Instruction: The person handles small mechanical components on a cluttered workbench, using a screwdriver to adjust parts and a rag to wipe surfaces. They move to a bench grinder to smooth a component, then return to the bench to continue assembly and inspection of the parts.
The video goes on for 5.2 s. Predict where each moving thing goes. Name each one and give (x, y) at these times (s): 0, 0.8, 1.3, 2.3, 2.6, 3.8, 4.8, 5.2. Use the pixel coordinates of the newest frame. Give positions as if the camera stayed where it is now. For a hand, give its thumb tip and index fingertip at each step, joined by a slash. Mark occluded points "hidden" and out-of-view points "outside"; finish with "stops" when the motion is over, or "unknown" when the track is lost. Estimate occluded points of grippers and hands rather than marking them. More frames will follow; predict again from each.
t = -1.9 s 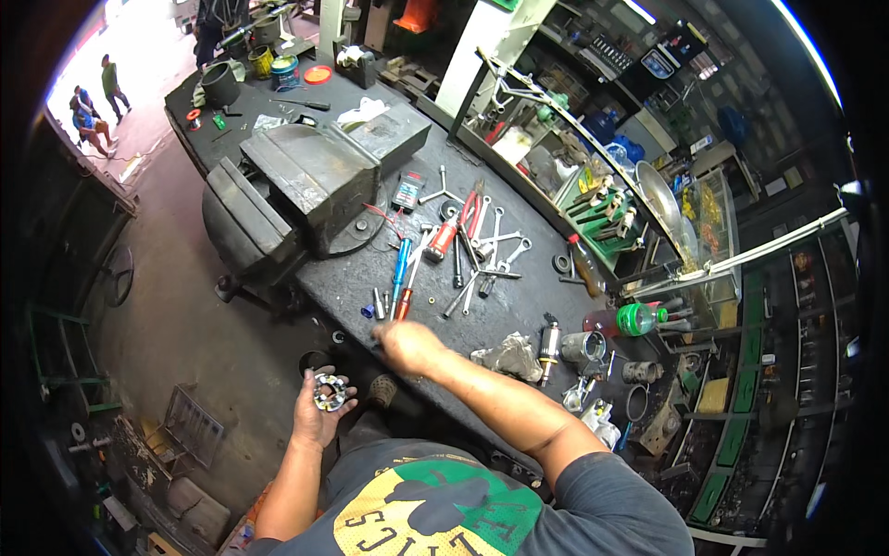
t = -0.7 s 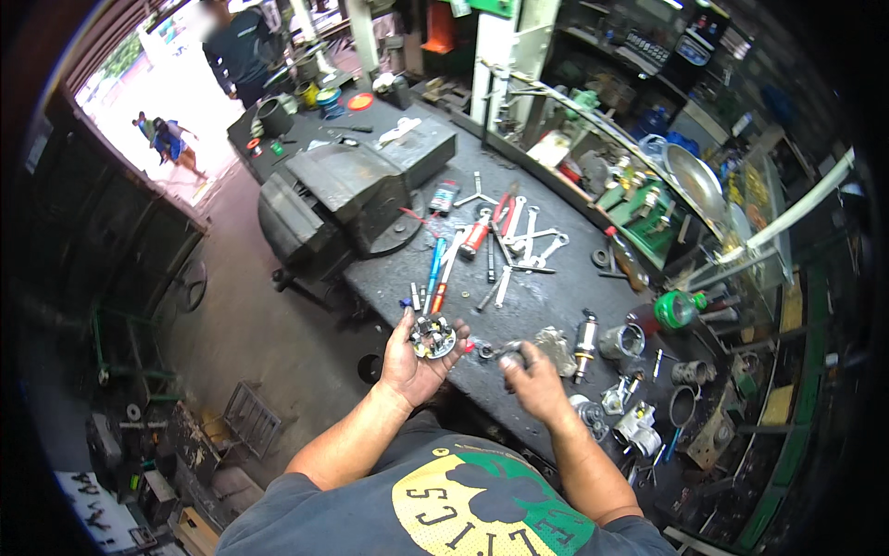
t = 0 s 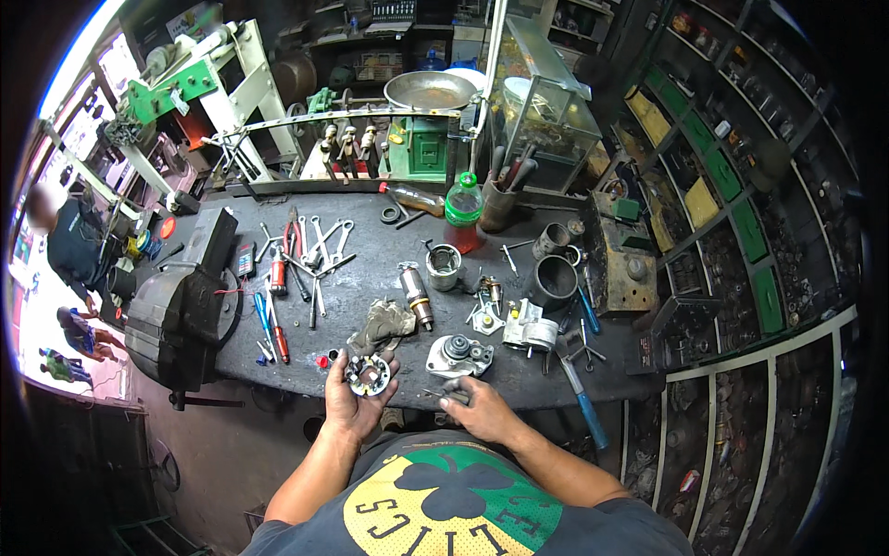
round metal brush holder: (367, 375) (370, 382) (387, 373) (375, 363) (378, 372) (328, 407) (366, 383) (367, 384)
stubby black screwdriver: (453, 396) (463, 391) (429, 387) (438, 378) (456, 354) hidden (468, 378) (409, 396)
left hand: (342, 352)/(373, 348) (350, 356)/(378, 361) (370, 347)/(396, 350) (354, 337)/(384, 335) (358, 349)/(382, 346) (303, 388)/(326, 383) (346, 367)/(366, 364) (330, 357)/(374, 353)
right hand: (442, 400)/(450, 392) (455, 396)/(461, 388) (421, 393)/(425, 387) (430, 383)/(430, 373) (446, 363)/(441, 336) (296, 293)/(273, 253) (464, 388)/(468, 363) (404, 410)/(411, 386)

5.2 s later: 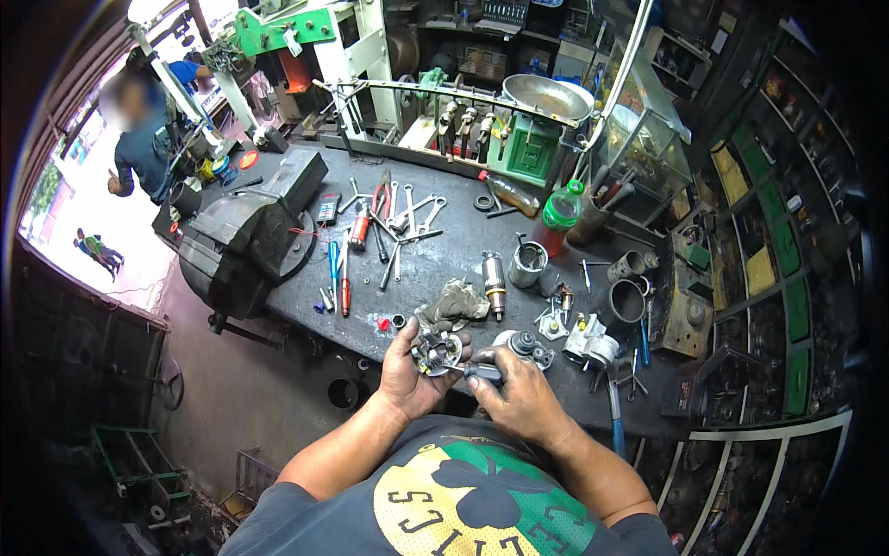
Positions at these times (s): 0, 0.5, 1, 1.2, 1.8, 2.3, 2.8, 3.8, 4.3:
round metal brush holder: (436, 352) (454, 354) (458, 337) (460, 335) (464, 336) (463, 327) (455, 303) (450, 326) (450, 334)
stubby black screwdriver: (479, 371) (485, 359) (485, 362) (485, 363) (483, 362) (481, 360) (480, 340) (465, 384) (487, 362)
left hand: (406, 315)/(451, 322) (434, 333)/(461, 316) (446, 322)/(458, 309) (447, 321)/(460, 307) (453, 318)/(456, 303) (456, 317)/(453, 308) (435, 300)/(444, 272) (421, 293)/(448, 298) (427, 297)/(463, 304)
right hand: (472, 383)/(484, 362) (494, 351)/(487, 344) (478, 368)/(487, 355) (478, 369)/(487, 358) (473, 371)/(490, 353) (469, 367)/(488, 354) (471, 348)/(481, 326) (463, 386)/(468, 396) (476, 365)/(494, 363)

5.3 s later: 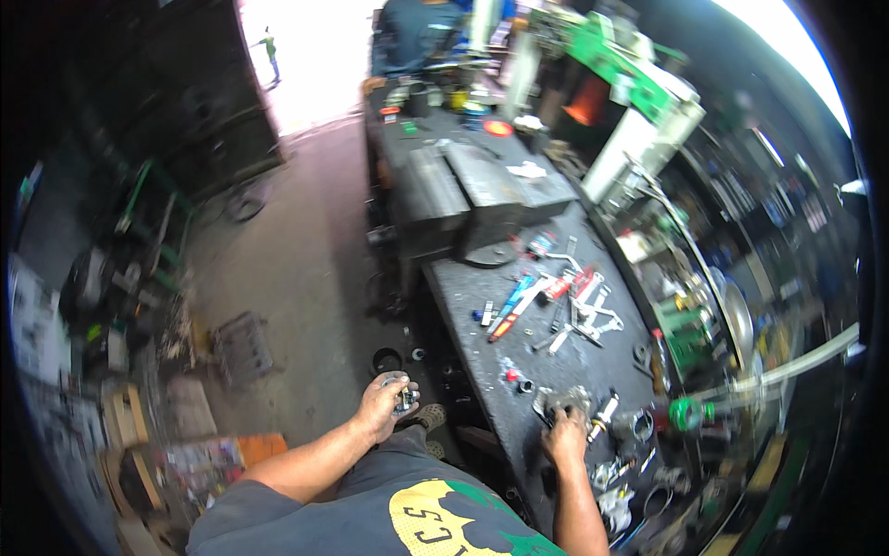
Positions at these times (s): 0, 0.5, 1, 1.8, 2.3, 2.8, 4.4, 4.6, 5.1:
round metal brush holder: (403, 396) (307, 451) (191, 439) (165, 413) hidden hidden (284, 373) (350, 428) (522, 420)
yellow-handled long-nose pliers: hidden hidden (46, 292) (46, 292) (46, 292) (50, 286) (284, 467) (313, 478) (481, 463)
left hand: (405, 378)/(405, 375) (297, 439)/(300, 439) (182, 431)/(185, 431) (157, 415)/(160, 414) (137, 433)/(141, 432) (180, 465)/(184, 461) (271, 358)/(303, 363) (353, 413)/(386, 424) (530, 408)/(552, 408)
right hand: (548, 428)/(557, 411) (412, 417)/(406, 395) (283, 353)/(277, 342) (146, 307)/(144, 302) (61, 298)/(65, 297) (56, 292)/(59, 289) (273, 469)/(282, 462) (293, 481)/(304, 468) (444, 472)/(444, 455)

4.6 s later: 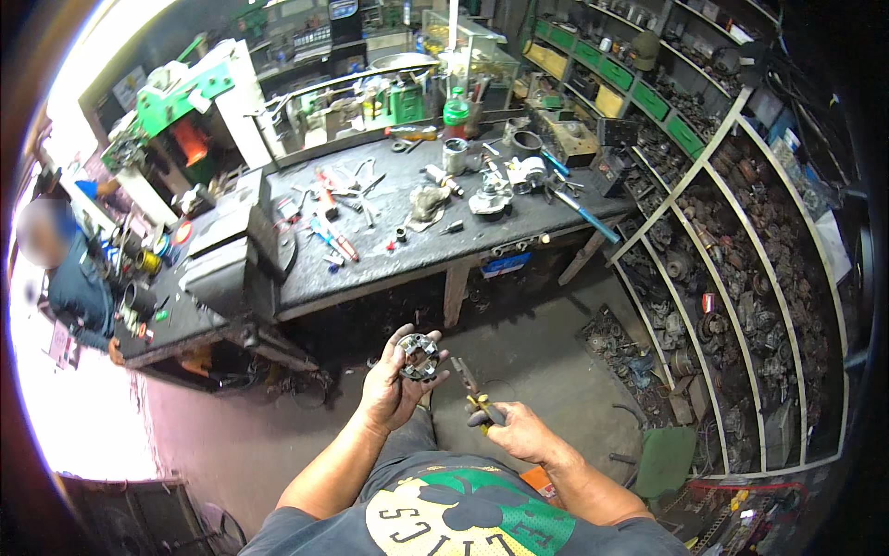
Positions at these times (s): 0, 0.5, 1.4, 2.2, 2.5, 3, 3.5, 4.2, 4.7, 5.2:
round metal brush holder: (417, 357) (420, 222) (469, 164) (443, 173) (448, 180) (454, 181) (455, 188) (473, 193) (470, 208) (475, 188)
yellow-handled long-nose pliers: (476, 399) (448, 244) (507, 170) (496, 177) (489, 183) (486, 178) (491, 192) (477, 141) (474, 158) (492, 155)
left hand: (400, 346)/(413, 326) (409, 211)/(416, 202) (478, 163)/(468, 155) (452, 177)/(446, 161) (456, 185)/(453, 166) (461, 186)/(458, 170) (465, 191)/(458, 177) (457, 177)/(476, 190) (460, 189)/(479, 193) (469, 174)/(470, 178)
right hand: (489, 429)/(473, 420) (460, 280)/(445, 283) (514, 196)/(518, 204) (505, 200)/(505, 207) (496, 206)/(499, 212) (495, 205)/(500, 204) (504, 216)/(502, 217) (483, 178)/(474, 163) (477, 184)/(476, 192) (489, 178)/(483, 185)

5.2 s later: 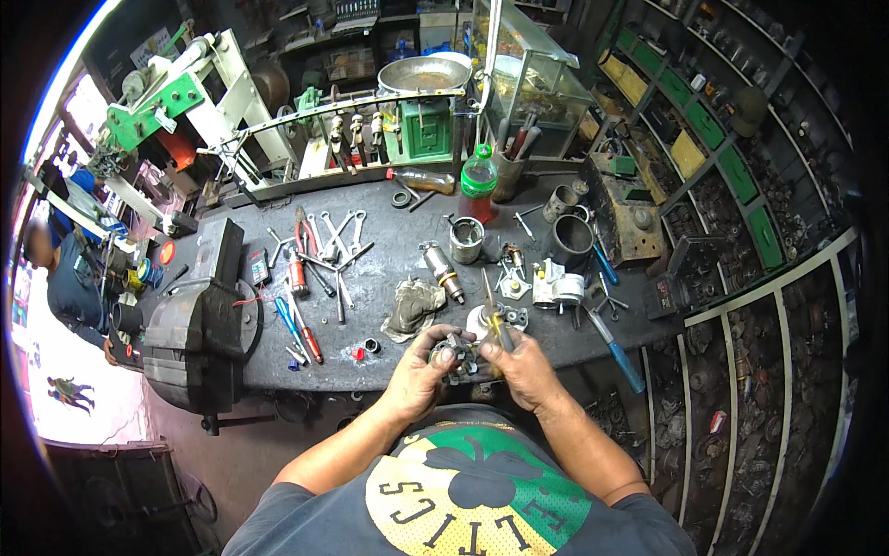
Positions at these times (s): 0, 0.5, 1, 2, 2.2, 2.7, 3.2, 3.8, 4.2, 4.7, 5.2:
round metal brush holder: (458, 356) (453, 359) (455, 365) (467, 363) (471, 358) (470, 353) (430, 350) (400, 340) (399, 341) (389, 334) (400, 336)
yellow-handled long-nose pliers: (495, 320) (478, 331) (476, 342) (491, 343) (497, 334) (498, 329) (503, 302) (462, 376) stops
left hand: (448, 349)/(458, 334) (466, 362)/(451, 337) (452, 354)/(436, 342) (446, 354)/(440, 340) (452, 375)/(437, 341) (452, 382)/(459, 351) (402, 322)/(446, 327) (382, 340)/(401, 309) (387, 347)/(401, 312) (359, 318)/(388, 305) (371, 321)/(393, 303)
right hand: (484, 343)/(476, 340) (476, 352)/(465, 343) (472, 356)/(460, 355) (483, 356)/(472, 354) (486, 353)/(479, 344) (484, 350)/(478, 341) (489, 334)/(493, 337) (470, 397)/(474, 404) (467, 406)/(476, 407) (466, 398)/(475, 401) (463, 396)/(470, 399)

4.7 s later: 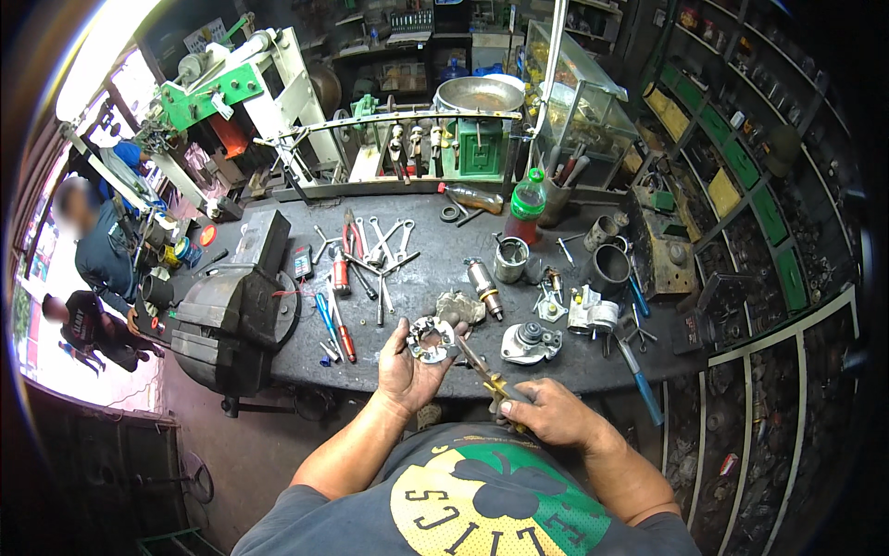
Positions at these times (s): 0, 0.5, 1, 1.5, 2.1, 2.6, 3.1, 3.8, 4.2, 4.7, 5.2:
round metal brush holder: (431, 339) (442, 342) (440, 346) (442, 345) (443, 347) (435, 370) (441, 374) (452, 377) (467, 359) (453, 363) (450, 361)
yellow-handled long-nose pliers: (495, 386) (492, 386) (496, 384) (500, 380) (510, 382) (511, 390) (515, 390) (532, 398) (547, 367) (526, 379) (498, 394)
left hand: (404, 320)/(434, 311) (416, 324)/(439, 310) (414, 323)/(442, 316) (419, 329)/(450, 316) (420, 332)/(454, 324) (415, 352)/(444, 345) (424, 354)/(443, 348) (430, 352)/(455, 356) (447, 340)/(478, 338) (433, 342)/(457, 334) (473, 380)/(463, 338)
right hand: (500, 407)/(506, 412) (497, 405)/(502, 410) (501, 403)/(505, 412) (507, 401)/(503, 408) (516, 400)/(507, 406) (514, 408)/(515, 418) (517, 411)/(518, 419) (529, 416)/(541, 422) (558, 395)/(544, 388) (537, 407)/(529, 403) (515, 420)/(505, 414)

